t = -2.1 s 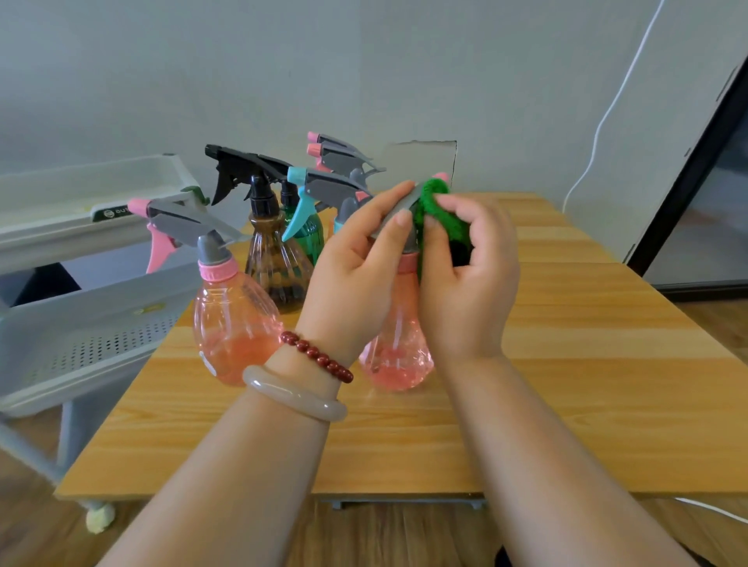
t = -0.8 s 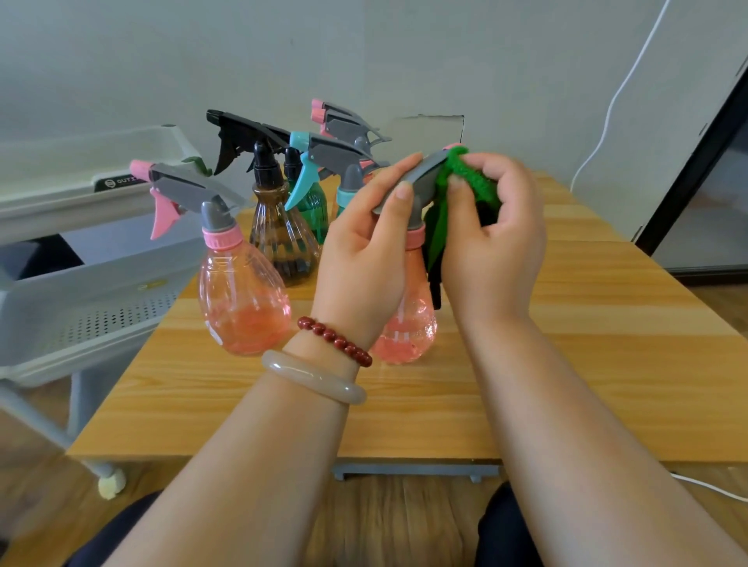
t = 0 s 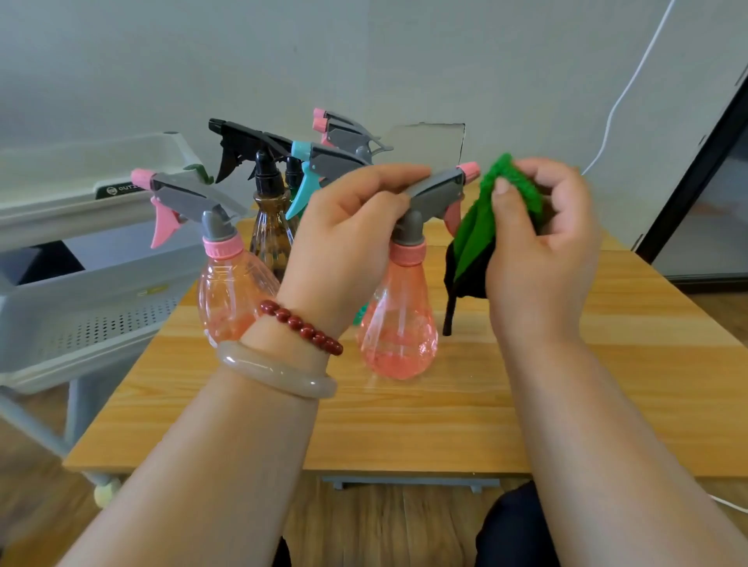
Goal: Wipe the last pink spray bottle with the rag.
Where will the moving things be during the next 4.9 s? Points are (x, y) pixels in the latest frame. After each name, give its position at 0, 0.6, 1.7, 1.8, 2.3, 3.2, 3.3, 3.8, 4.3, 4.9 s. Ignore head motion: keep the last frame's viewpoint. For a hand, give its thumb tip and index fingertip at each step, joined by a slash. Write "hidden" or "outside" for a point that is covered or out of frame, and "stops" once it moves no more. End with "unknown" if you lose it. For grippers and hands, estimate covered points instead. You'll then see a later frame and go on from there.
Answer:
green and black rag: (483, 229) (476, 229) (486, 220) (471, 221) (457, 244) (453, 276) (465, 259) (441, 240) (412, 282) (422, 263)
left hand: (395, 201)/(431, 176) (439, 180)/(452, 162) (438, 198)/(437, 176) (432, 196)/(447, 188) (421, 192)/(444, 200) (409, 191)/(430, 197) (412, 188)/(415, 168) (393, 186)/(435, 197) (390, 184)/(402, 240) (390, 188)/(421, 221)
right hand: (504, 183)/(508, 168) (513, 142)/(471, 186) (501, 185)/(521, 155) (478, 196)/(495, 178) (462, 226)/(457, 214) (454, 241)/(451, 230) (474, 221)/(475, 209) (444, 207)/(439, 194) (401, 253)/(397, 242) (426, 233)/(422, 222)

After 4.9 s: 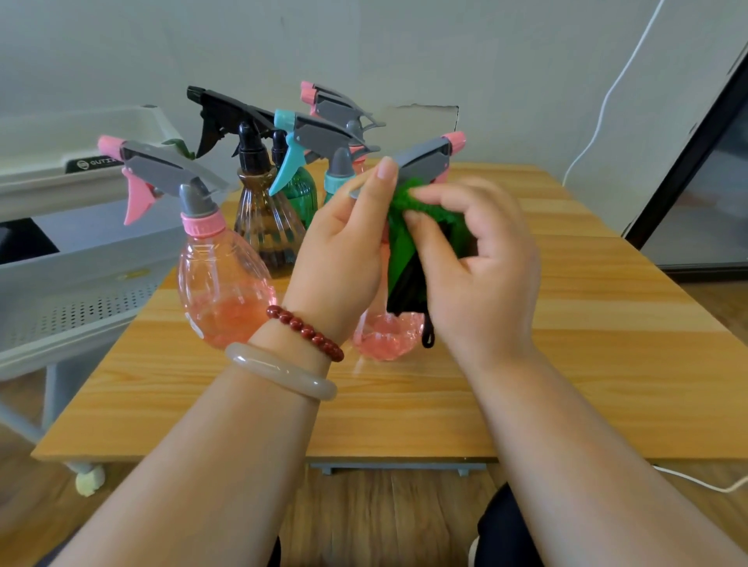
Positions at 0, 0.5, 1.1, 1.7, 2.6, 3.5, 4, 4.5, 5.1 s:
pink conical spray bottle: (387, 260) (396, 260) (403, 256) (399, 259) (403, 253) (404, 251) (402, 253) (400, 255) (394, 250)
green and black rag: (415, 243) (497, 225) (432, 237) (420, 231) (428, 233) (428, 234) (432, 244) (435, 255) (427, 284)
left hand: (382, 162)/(414, 199) (388, 163)/(395, 167) (426, 164)/(410, 157) (384, 166)/(407, 162) (398, 163)/(419, 153) (398, 165)/(421, 148) unknown
right hand: (419, 212)/(416, 199) (530, 164)/(547, 150) (427, 191)/(426, 176) (439, 183)/(431, 168) (448, 191)/(444, 181) (446, 192)/(441, 180) unknown

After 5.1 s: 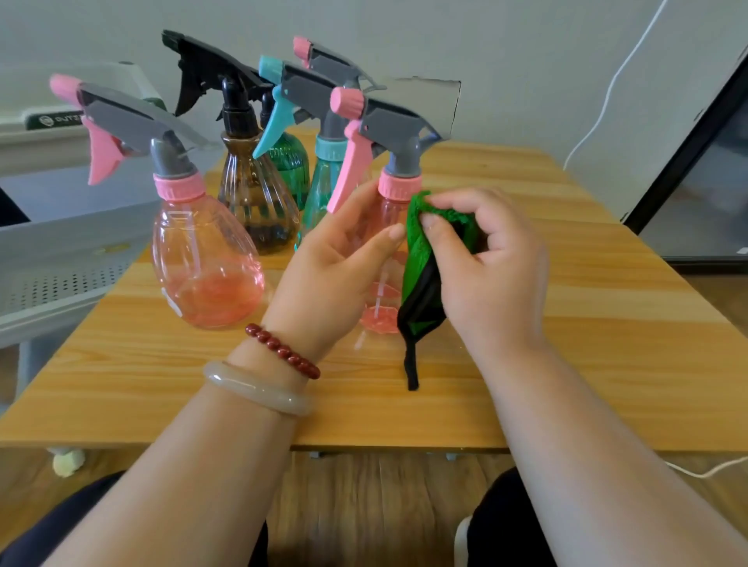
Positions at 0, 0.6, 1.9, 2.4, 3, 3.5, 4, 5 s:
green and black rag: (428, 262) (416, 254) (439, 226) (449, 220) (418, 253) (419, 261) (434, 271) (460, 224)
left hand: (394, 228)/(398, 180) (409, 207)/(411, 180) (407, 198)/(406, 184) (394, 198)/(409, 170) (391, 205)/(398, 181) (382, 205)/(381, 183) (387, 209)/(382, 183) (419, 223)/(408, 189)
right hand: (434, 209)/(429, 198) (429, 189)/(415, 165) (439, 186)/(443, 156) (452, 181)/(456, 155) (415, 218)/(406, 188) (416, 227)/(401, 205) (416, 228)/(413, 214) (457, 192)/(462, 170)

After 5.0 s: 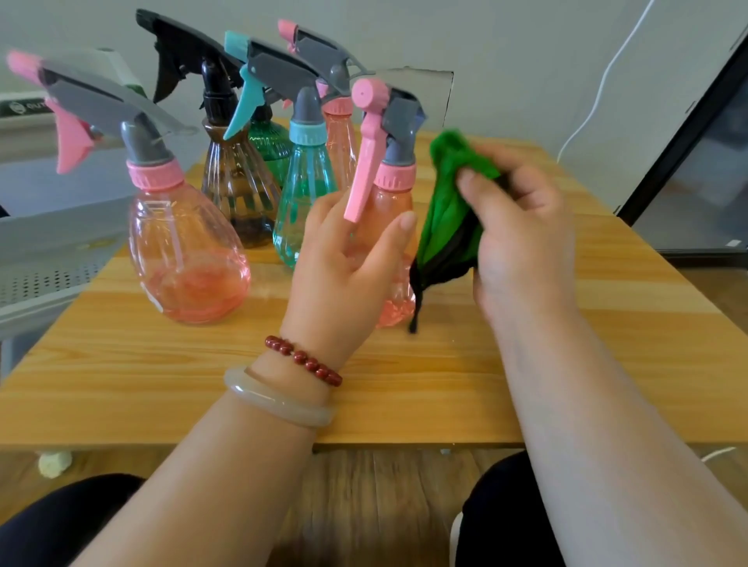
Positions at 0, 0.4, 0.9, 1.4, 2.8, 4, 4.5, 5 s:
green and black rag: (451, 213) (426, 256) (432, 258) (429, 251) (426, 272) (441, 281) (447, 283) (445, 275)
left hand: (409, 213)/(397, 176) (374, 207)/(364, 178) (375, 208)/(370, 182) (375, 211)/(373, 185) (387, 218)/(369, 189) (417, 235)/(387, 190) (403, 230)/(383, 196) (404, 236)/(390, 204)
right hand: (449, 180)/(453, 156) (413, 213)/(406, 195) (418, 216)/(411, 203) (419, 209)/(408, 190) (408, 213)/(400, 199) (410, 234)/(403, 218) (406, 235)/(408, 223) (416, 226)/(417, 208)

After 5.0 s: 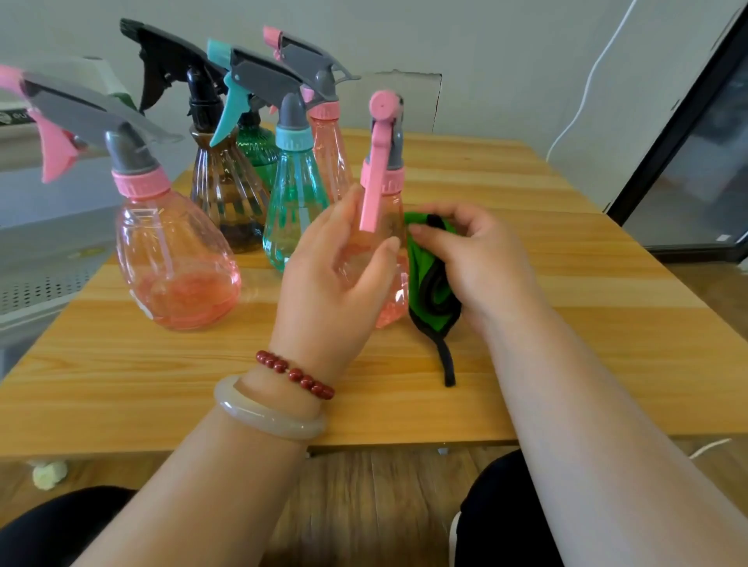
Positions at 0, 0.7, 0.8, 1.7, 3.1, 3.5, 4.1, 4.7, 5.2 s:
pink conical spray bottle: (381, 215) (387, 223) (385, 221) (389, 223) (373, 218) (392, 172) (372, 152) (376, 173) (365, 157)
green and black rag: (432, 276) (430, 257) (437, 280) (438, 271) hidden (451, 196) (404, 192) (424, 200) (418, 215)
left hand: (391, 238)/(376, 206) (412, 246)/(384, 196) (404, 245)/(382, 194) (390, 237)/(366, 179) (364, 203)/(370, 185) (371, 179)/(390, 181) (354, 158)/(373, 145) (357, 158)/(372, 149) (358, 151)/(365, 149)
right hand: (403, 227)/(404, 210) (406, 210)/(405, 196) (401, 233)/(401, 224) (403, 226)/(399, 213) unknown

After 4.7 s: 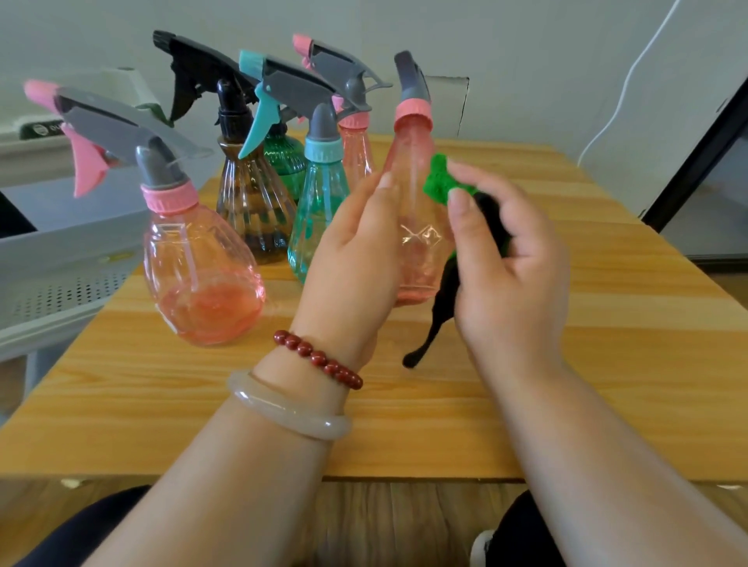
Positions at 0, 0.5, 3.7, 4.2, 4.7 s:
pink conical spray bottle: (411, 187) (400, 170) hidden (433, 168) (466, 186)
green and black rag: (465, 217) (459, 234) hidden (483, 235) (514, 230)
right hand: (455, 198)/(451, 165) (440, 218)/(435, 187) unknown

